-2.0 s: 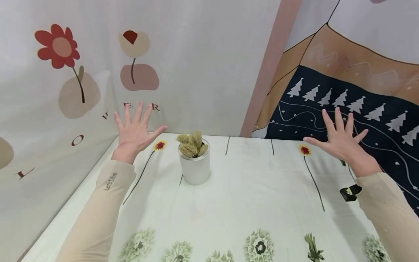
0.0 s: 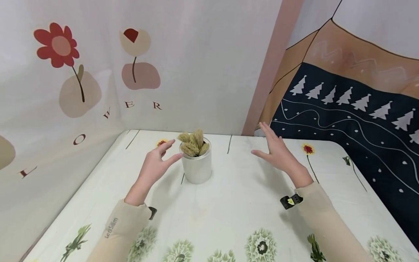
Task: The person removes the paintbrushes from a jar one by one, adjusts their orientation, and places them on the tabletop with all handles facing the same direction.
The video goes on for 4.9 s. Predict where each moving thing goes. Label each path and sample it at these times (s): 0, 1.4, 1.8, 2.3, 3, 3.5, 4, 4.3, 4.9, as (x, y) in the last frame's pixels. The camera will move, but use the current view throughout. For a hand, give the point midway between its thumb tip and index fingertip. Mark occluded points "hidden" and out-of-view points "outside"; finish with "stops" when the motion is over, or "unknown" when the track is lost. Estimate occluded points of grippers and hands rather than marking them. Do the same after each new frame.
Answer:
narrow orange-handled paintbrush: (204, 148) (204, 148) (204, 148) (203, 148) (212, 136) (232, 135) (236, 145) (237, 148) (237, 157)
left hand: (172, 147) (180, 151) stops
right hand: (251, 136) (205, 146) (198, 147) (200, 146) (221, 120) (239, 112) (236, 120) (236, 125) (235, 134)

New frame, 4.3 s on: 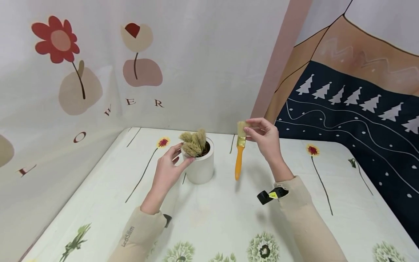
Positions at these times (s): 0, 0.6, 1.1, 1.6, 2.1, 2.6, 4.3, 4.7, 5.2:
narrow orange-handled paintbrush: (240, 149) (240, 157) (238, 160) (237, 163) (236, 166) (236, 167) stops
right hand: (240, 125) (238, 134) (236, 139) (236, 143) (234, 146) (236, 147) (238, 144) (235, 142) (230, 140)

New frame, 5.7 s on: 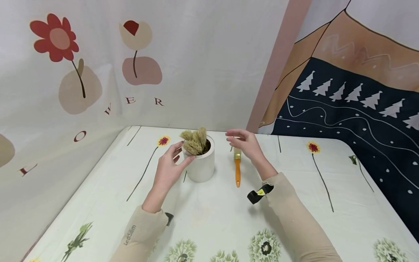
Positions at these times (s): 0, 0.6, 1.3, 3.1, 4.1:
medium orange-handled paintbrush: (202, 135) (202, 135) (204, 135) (219, 127) (237, 131)
right hand: (223, 135) (205, 135) (198, 132) (225, 109) (243, 107)

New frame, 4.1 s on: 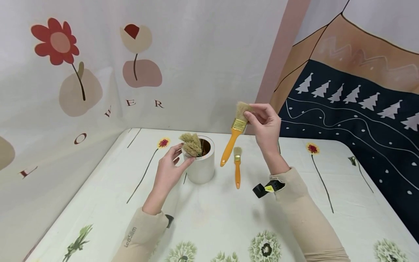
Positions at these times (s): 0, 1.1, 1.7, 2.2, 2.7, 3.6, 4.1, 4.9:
medium orange-handled paintbrush: (236, 132) (250, 145) (251, 157) (250, 160) (250, 162) stops
right hand: (242, 109) (251, 123) (249, 135) (248, 140) (247, 144) (247, 137) (240, 134) (222, 135)

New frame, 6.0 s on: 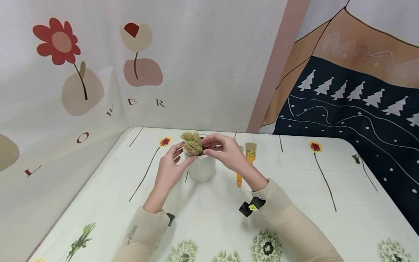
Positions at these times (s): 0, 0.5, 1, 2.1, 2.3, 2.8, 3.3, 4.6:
wide orange-handled paintbrush: (196, 140) (196, 140) (196, 140) (204, 138) (206, 136) (211, 131) (219, 125) (245, 128)
right hand: (196, 147) (192, 148) (194, 146) (204, 131) (207, 128) (216, 119) (228, 112) (255, 112)

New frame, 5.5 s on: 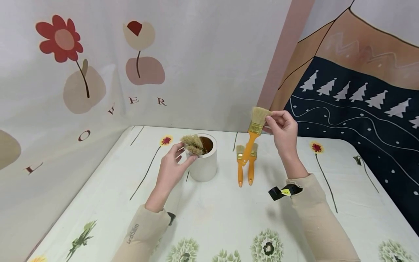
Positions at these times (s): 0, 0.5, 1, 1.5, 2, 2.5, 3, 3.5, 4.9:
wide orange-handled paintbrush: (254, 135) (257, 136) (261, 139) (262, 142) (264, 145) (266, 150) (267, 155) (268, 157) (266, 163)
right hand: (263, 115) (266, 117) (268, 119) (268, 122) (269, 125) (270, 130) (272, 134) (271, 138) (267, 144)

